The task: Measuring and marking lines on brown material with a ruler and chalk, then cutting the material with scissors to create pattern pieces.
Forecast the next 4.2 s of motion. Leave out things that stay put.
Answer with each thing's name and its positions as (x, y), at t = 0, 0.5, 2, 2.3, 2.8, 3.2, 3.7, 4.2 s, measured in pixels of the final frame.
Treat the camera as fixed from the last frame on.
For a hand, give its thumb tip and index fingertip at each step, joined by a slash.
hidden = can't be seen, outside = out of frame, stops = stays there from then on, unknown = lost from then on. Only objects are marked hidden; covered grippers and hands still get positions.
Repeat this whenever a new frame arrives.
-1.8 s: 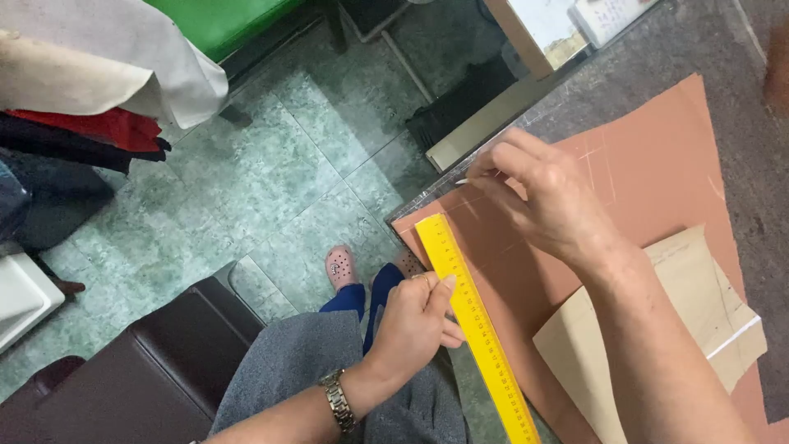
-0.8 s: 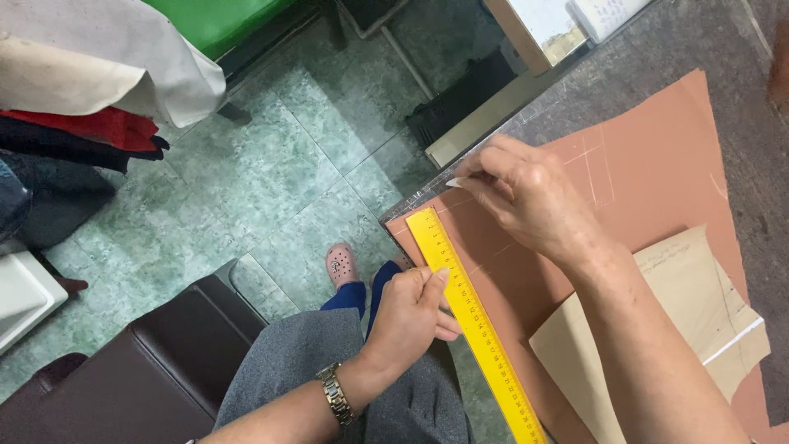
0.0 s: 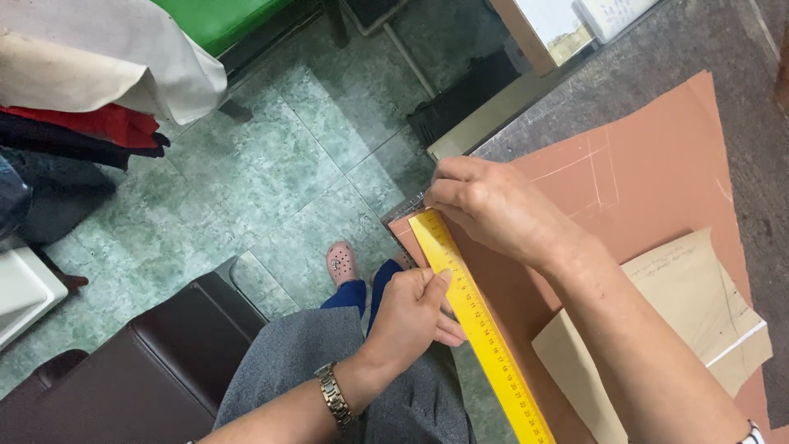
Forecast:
yellow ruler: (488, 338) (492, 336) (506, 329) (505, 329) (505, 329) (505, 329) (521, 325) (524, 323)
white tailor's chalk: (429, 206) (484, 183) (494, 168) (491, 171) (466, 190) (452, 197) (518, 167) (519, 167)
left hand: (452, 272)/(447, 308) (454, 274)/(453, 311) (473, 265)/(470, 296) (474, 265)/(472, 297) (472, 264)/(471, 297) (472, 263)/(469, 295) (494, 263)/(489, 292) (494, 256)/(487, 288)
right hand: (434, 200)/(437, 209) (488, 182)/(497, 182) (496, 169)/(506, 168) (492, 174)/(497, 171) (467, 193)/(471, 187) (453, 195)/(462, 200) (523, 170)/(531, 168) (525, 169)/(532, 169)

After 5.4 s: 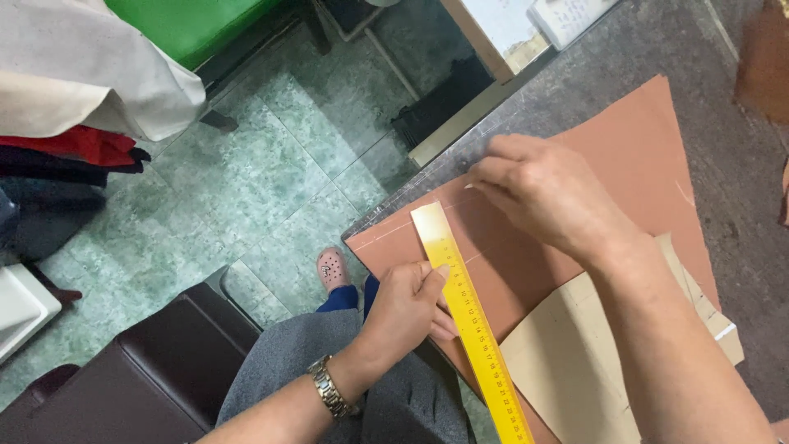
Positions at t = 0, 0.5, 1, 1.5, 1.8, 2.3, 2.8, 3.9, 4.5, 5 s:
yellow ruler: (478, 335) (504, 331) (506, 332) (507, 332) (507, 330) (514, 326) (530, 321) (532, 318) (532, 317) (551, 311)
white tailor's chalk: (471, 186) (496, 170) (492, 175) (481, 184) (464, 192) (515, 169) (535, 151) (500, 175) (480, 183) (541, 147)
left hand: (449, 270)/(443, 302) (477, 264)/(471, 294) (476, 262)/(470, 294) (476, 260)/(470, 293) (473, 260)/(469, 293) (481, 260)/(477, 294) (498, 256)/(499, 285) (498, 254)/(496, 283) (497, 253)/(494, 285) (521, 248)/(522, 270)
right hand: (472, 187)/(478, 183) (504, 172)/(513, 172) (498, 176)/(508, 175) (488, 181)/(496, 182) (467, 186)/(475, 188) (518, 168)/(532, 167) (539, 155)/(542, 153) (503, 178)/(510, 174) (481, 181)/(488, 185) (547, 145)/(563, 151)

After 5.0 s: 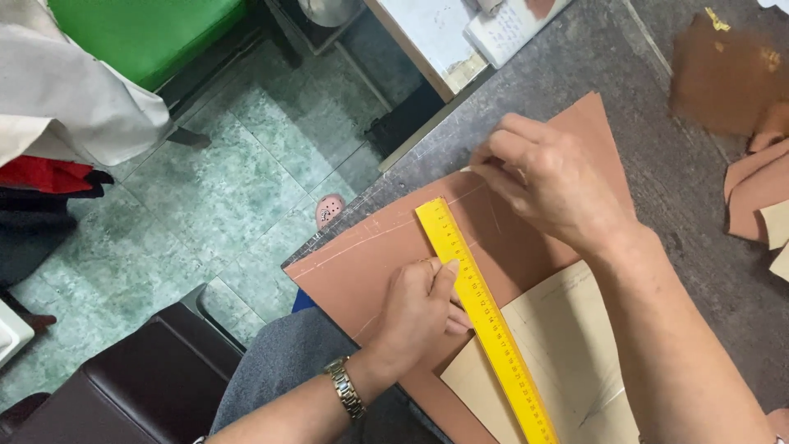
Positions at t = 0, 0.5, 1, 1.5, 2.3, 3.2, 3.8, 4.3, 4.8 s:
yellow ruler: (492, 332) (496, 331) (496, 332) (498, 332) (518, 329) (519, 327) (521, 326) (535, 321) (542, 324)
white tailor's chalk: (469, 169) (462, 175) (457, 177) (444, 194) (493, 151) (481, 165) (457, 188) (508, 149) (506, 155)
left hand: (462, 268)/(465, 290) (463, 267)/(465, 291) (463, 267)/(464, 293) (467, 271)/(468, 293) (480, 260)/(482, 289) (486, 262)/(488, 279) (481, 257)/(480, 289) (497, 257)/(500, 280) (505, 258)/(506, 279)
right hand: (475, 167)/(490, 173) (469, 169)/(482, 177) (467, 172)/(480, 179) (443, 190)/(458, 190) (502, 149)/(509, 148) (487, 166)/(496, 167) (460, 187)/(471, 187) (519, 146)/(533, 149) (516, 156)/(521, 150)

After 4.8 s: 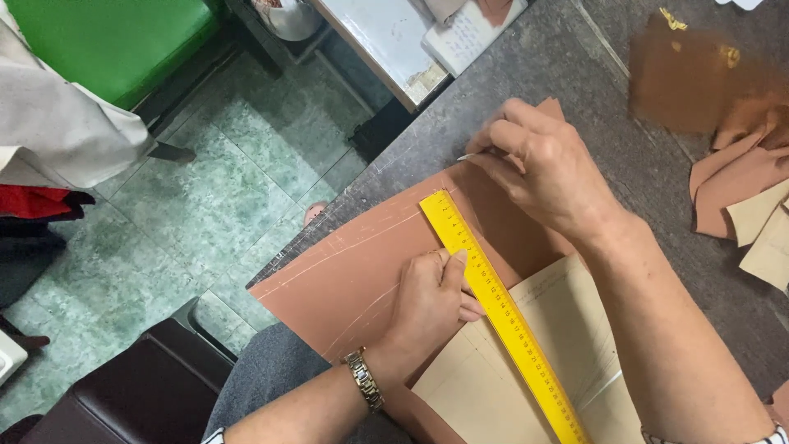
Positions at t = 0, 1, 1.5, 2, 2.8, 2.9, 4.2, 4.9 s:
yellow ruler: (510, 324) (512, 322) (512, 319) (521, 318) (524, 317) (524, 316) (591, 251) (698, 227)
white tailor's chalk: (465, 158) (448, 176) (437, 184) (470, 153) (461, 170) (457, 173) (653, 340) (699, 272)
left hand: (473, 260)/(475, 281) (469, 257)/(475, 279) (468, 252)/(469, 282) (479, 253)/(479, 278) (481, 252)/(485, 271) (481, 250)/(484, 272) (474, 154)/(492, 175) (409, 267)/(428, 265)
right hand: (476, 158)/(479, 152) (452, 174)/(457, 174) (440, 185)/(449, 184) (486, 147)/(492, 155) (468, 167)/(474, 166) (465, 167)/(475, 168) (667, 351)/(662, 335) (735, 279)/(732, 268)

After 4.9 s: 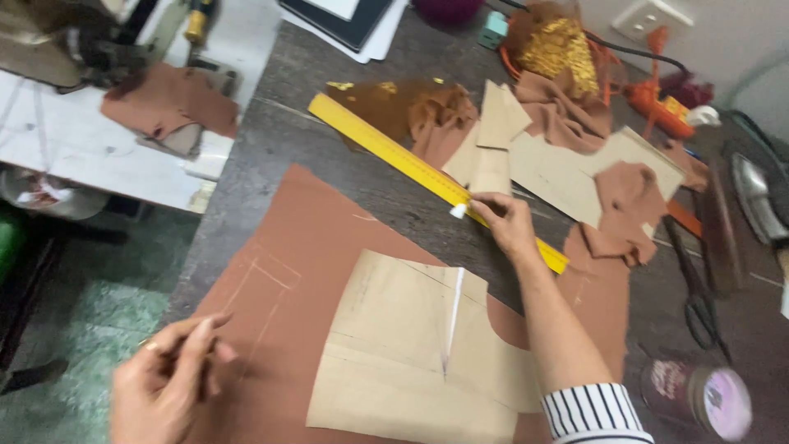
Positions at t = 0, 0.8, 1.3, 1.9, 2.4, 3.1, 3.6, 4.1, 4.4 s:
large dark scissors: (695, 294) (695, 294) (680, 284) (685, 287) (622, 307) (468, 356) outside outside outside
left hand: (205, 324)/(227, 315) (284, 330)/(295, 324) (442, 371)/(441, 360) (512, 403)/(508, 390) (404, 400)/(406, 384) (36, 329)/(61, 329) outside/(19, 398) (62, 340)/(60, 352) (90, 355)/(62, 364)
right hand: (471, 204)/(469, 198) (724, 351)/(722, 346) (698, 343)/(711, 310) (706, 333)/(714, 290) unknown

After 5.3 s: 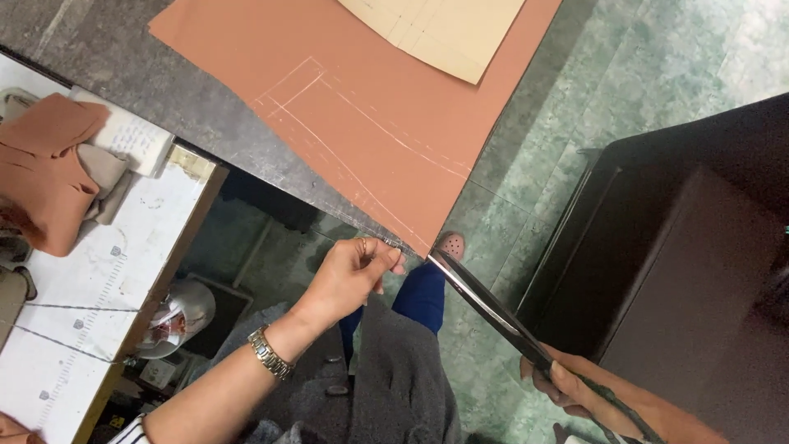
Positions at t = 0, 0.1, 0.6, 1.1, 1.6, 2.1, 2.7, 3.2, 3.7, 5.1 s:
large dark scissors: (530, 348) (529, 349) (510, 345) (508, 343) (509, 344) (507, 341) (511, 342) (512, 342) (512, 344) (519, 341)
left hand: (399, 251)/(396, 277) (399, 252)/(397, 277) (402, 249)/(406, 274) (407, 252)/(410, 270) (405, 254)/(408, 269) (406, 253)/(408, 269) (405, 253)/(409, 269) (425, 216)/(411, 224) (418, 235)/(424, 243) (417, 241)/(422, 242)
right hand: (555, 371)/(527, 345) (553, 369)/(525, 346) (507, 356)/(499, 376) (499, 361)/(507, 378) (502, 363)/(501, 378) (506, 363)/(501, 382) (502, 365)/(502, 373) (508, 361)/(508, 331) (514, 364)/(505, 347) (523, 367)/(518, 344)

